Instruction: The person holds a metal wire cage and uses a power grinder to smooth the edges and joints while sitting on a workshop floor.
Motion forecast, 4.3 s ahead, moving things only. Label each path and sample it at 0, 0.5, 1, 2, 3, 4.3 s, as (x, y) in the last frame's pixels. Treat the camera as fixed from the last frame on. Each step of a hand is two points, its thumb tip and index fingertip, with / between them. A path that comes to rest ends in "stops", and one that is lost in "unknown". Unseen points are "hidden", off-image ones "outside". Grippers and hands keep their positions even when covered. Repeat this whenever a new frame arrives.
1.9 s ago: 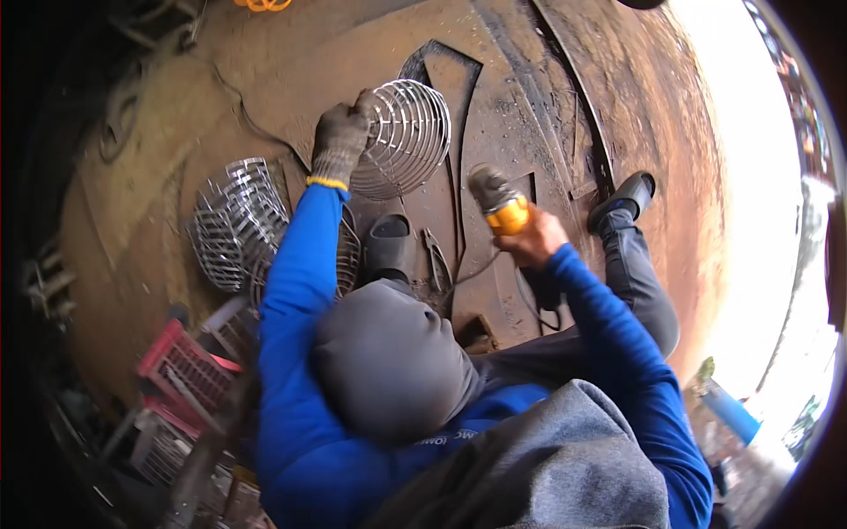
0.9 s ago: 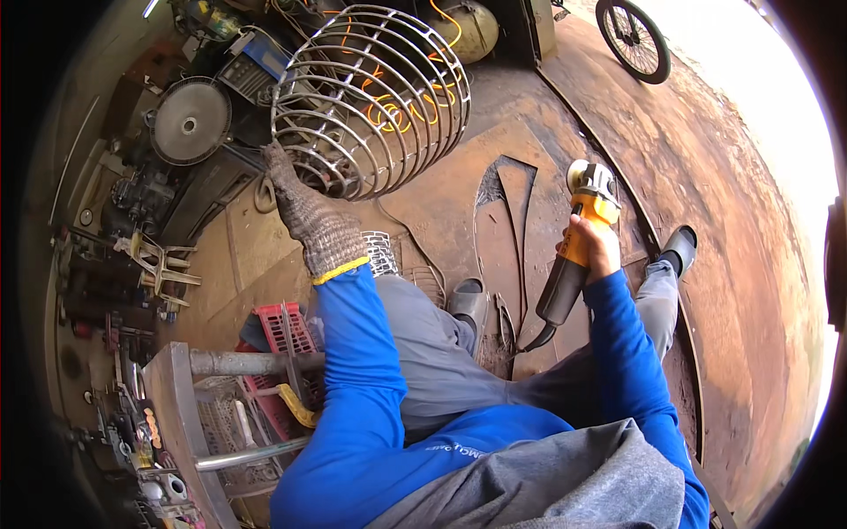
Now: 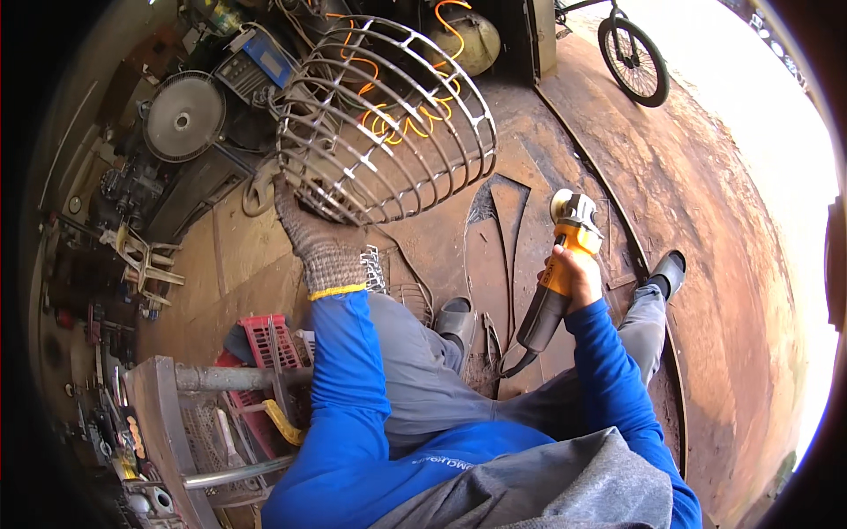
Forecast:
curved metal wire cage: (385, 122) (382, 122) (357, 127) (424, 156) (481, 181) (400, 145)
left hand: (276, 171)/(305, 149) (275, 177)/(304, 150) (246, 187)/(270, 149) (308, 163)/(325, 166) (410, 154)/(406, 188) (277, 166)/(296, 150)
right hand: (557, 249)/(558, 249) (554, 250)/(556, 249) (554, 251)/(556, 249) (545, 262)/(551, 251) (528, 267)/(547, 245) (541, 274)/(544, 251)

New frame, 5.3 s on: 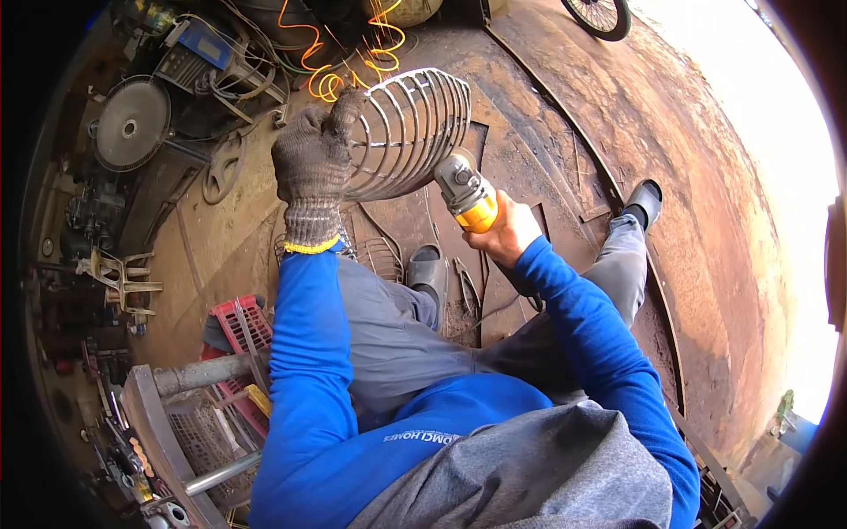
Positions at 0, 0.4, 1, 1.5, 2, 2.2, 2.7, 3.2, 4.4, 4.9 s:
curved metal wire cage: (404, 135) (405, 132) (286, 111) (267, 118) (296, 105) (304, 104) (321, 104) (369, 118) (381, 116) (345, 103)
yellow angle grinder: (479, 214) (482, 212) (536, 195) (528, 195) (525, 195) (524, 193) (526, 194) (518, 192) (518, 192) (533, 187)
left hand: (353, 101)/(331, 128) (358, 101)/(329, 131) (191, 169)/(195, 140) (212, 167)/(182, 160) (252, 150)/(229, 129) (217, 178)/(230, 139) (206, 150)/(234, 130) (260, 124)/(272, 129) (274, 117)/(296, 132) (224, 139)/(255, 126)
right hand: (469, 234)/(485, 205) (471, 231)/(487, 202) (512, 210)/(514, 187) (506, 210)/(509, 187) (503, 208)/(507, 186) (502, 208)/(506, 188) (502, 206)/(507, 182) (494, 203)/(511, 173) (497, 205)/(511, 177) (510, 198)/(519, 175)

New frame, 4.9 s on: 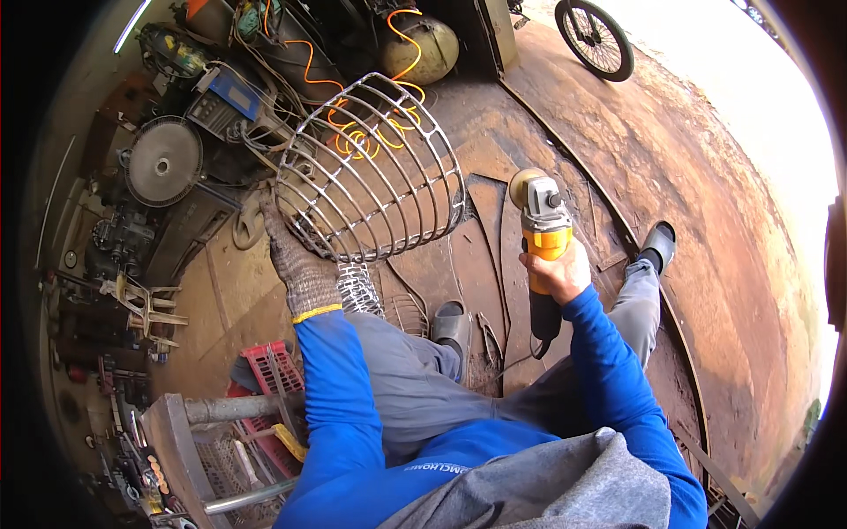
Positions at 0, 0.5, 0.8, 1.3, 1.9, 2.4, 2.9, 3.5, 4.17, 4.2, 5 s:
curved metal wire cage: (372, 171) (384, 175) (402, 180) (407, 177) (388, 190) (392, 190) (394, 191) (393, 189) (398, 192) (398, 192) (422, 202)
yellow angle grinder: (547, 246) (532, 257) (526, 259) (520, 260) (549, 247) (549, 248) (549, 248) hidden hidden hidden (568, 250)
left hand: (263, 201)/(290, 188) (280, 197)/(295, 192) (294, 192)/(312, 196) (313, 188)/(325, 193) (280, 209)/(294, 201) (280, 218)/(288, 204) (280, 216)/(289, 200) (274, 219)/(280, 198) (284, 206)/(296, 200) (287, 204)/(298, 201) (337, 178)/(342, 187)
right hand: (525, 258)/(534, 235) (511, 270)/(528, 237) (507, 271)/(531, 246) (504, 275)/(527, 251) (527, 254)/(540, 236) stops

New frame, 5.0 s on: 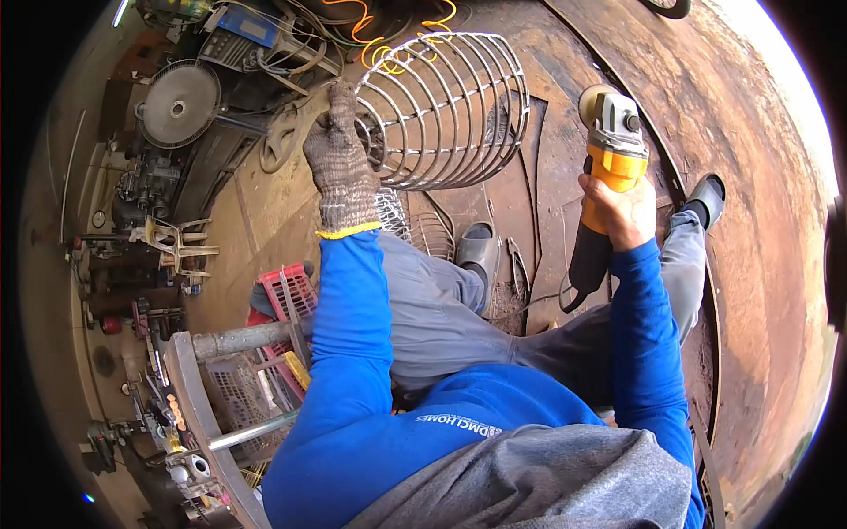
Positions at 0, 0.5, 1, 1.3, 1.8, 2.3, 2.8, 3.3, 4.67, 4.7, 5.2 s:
curved metal wire cage: (441, 112) (495, 112) (545, 162) (547, 197) (540, 180) (545, 100) (553, 94) (552, 99) (461, 46) (451, 47) (363, 247)
yellow angle grinder: (610, 183) (612, 183) (615, 196) (619, 219) (604, 222) (579, 243) (579, 238) (582, 230) (670, 176) (669, 174) (662, 172)
left hand: (338, 90)/(348, 100) (411, 84)/(409, 106) (476, 136)/(490, 150) (500, 205)/(507, 206) (505, 173)/(507, 183) (463, 119)/(489, 122) (466, 116)/(494, 117) (467, 116)/(492, 124) (367, 99)/(392, 94) (360, 104)/(386, 95) (358, 142)/(383, 117)
right hand: (585, 181)/(591, 165) (586, 182)/(591, 166) (594, 184)/(598, 174) (603, 203)/(605, 204) (588, 219)/(595, 212) (566, 240)/(566, 228) (563, 241)/(560, 216) (567, 239)/(570, 216) (692, 158)/(666, 145) (691, 156)/(667, 143) (687, 151)/(663, 138)

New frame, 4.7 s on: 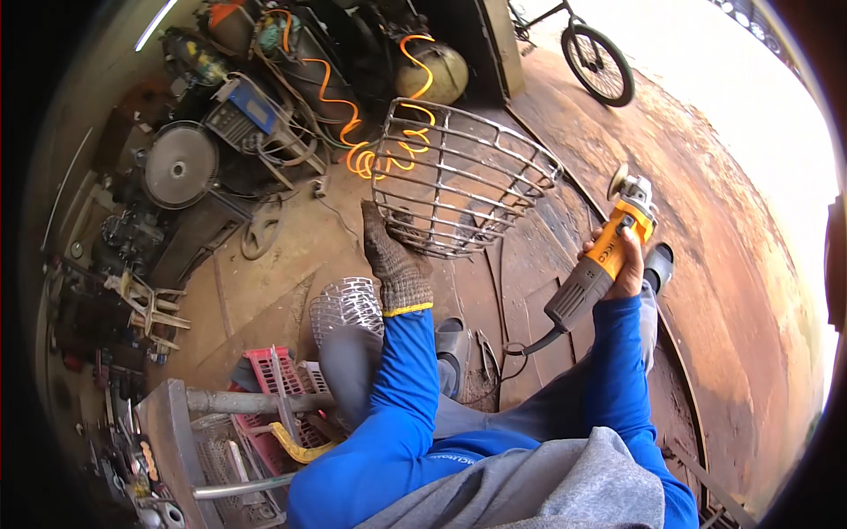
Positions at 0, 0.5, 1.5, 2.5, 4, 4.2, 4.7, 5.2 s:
curved metal wire cage: (459, 176) (396, 301) (397, 345) (415, 354) (545, 259) (542, 248) (546, 252) (531, 257)
yellow angle grinder: (610, 249) (604, 249) (608, 252) (605, 249) (631, 274) (616, 273) (612, 267) (617, 278)
left hand: (365, 205)/(383, 200) (359, 238)/(381, 219) (349, 262)/(373, 246) (420, 311)/(458, 315) (505, 259)/(488, 255) (497, 232)/(478, 225) (553, 254)/(557, 243) (503, 255)/(497, 249)
right hand: (626, 230)/(607, 224) (622, 226)/(604, 221) (625, 227)/(606, 219) (619, 225)/(601, 218) (639, 254)/(627, 256) (617, 255)/(608, 261) (618, 245)/(605, 254) (636, 249)/(614, 255)

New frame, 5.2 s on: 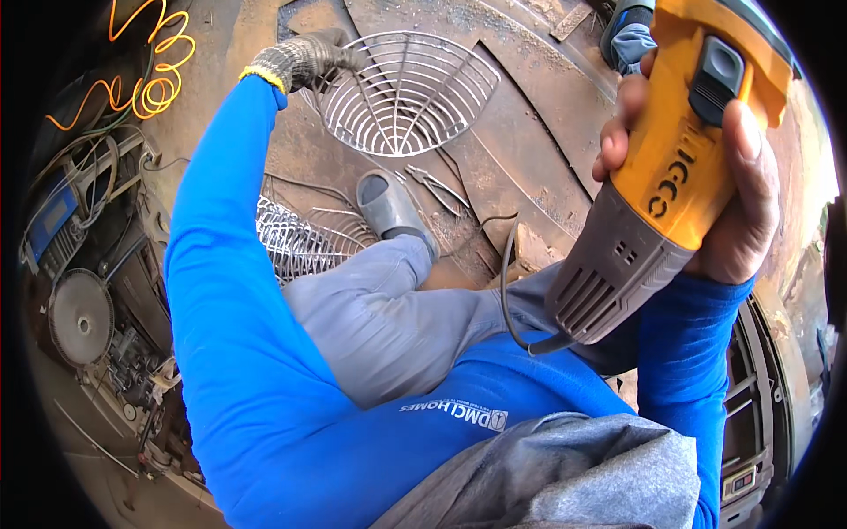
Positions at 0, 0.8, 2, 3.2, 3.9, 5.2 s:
curved metal wire cage: (404, 93) (243, 140) (252, 144) (302, 95) stops
yellow angle grinder: (675, 165) (442, 135) (430, 123) (409, 131) (405, 125) (401, 134)
left hand: (367, 62)/(356, 53) (343, 42)/(350, 32) (359, 25)/(354, 18) (316, 134)/(308, 115) (320, 138)/(309, 117) (295, 126)/(289, 112)
right hand: (746, 114)/(636, 55) (434, 158)/(452, 126) (434, 146)/(447, 114) (390, 120)/(394, 126) (390, 115)/(391, 123) (384, 124)/(382, 128)

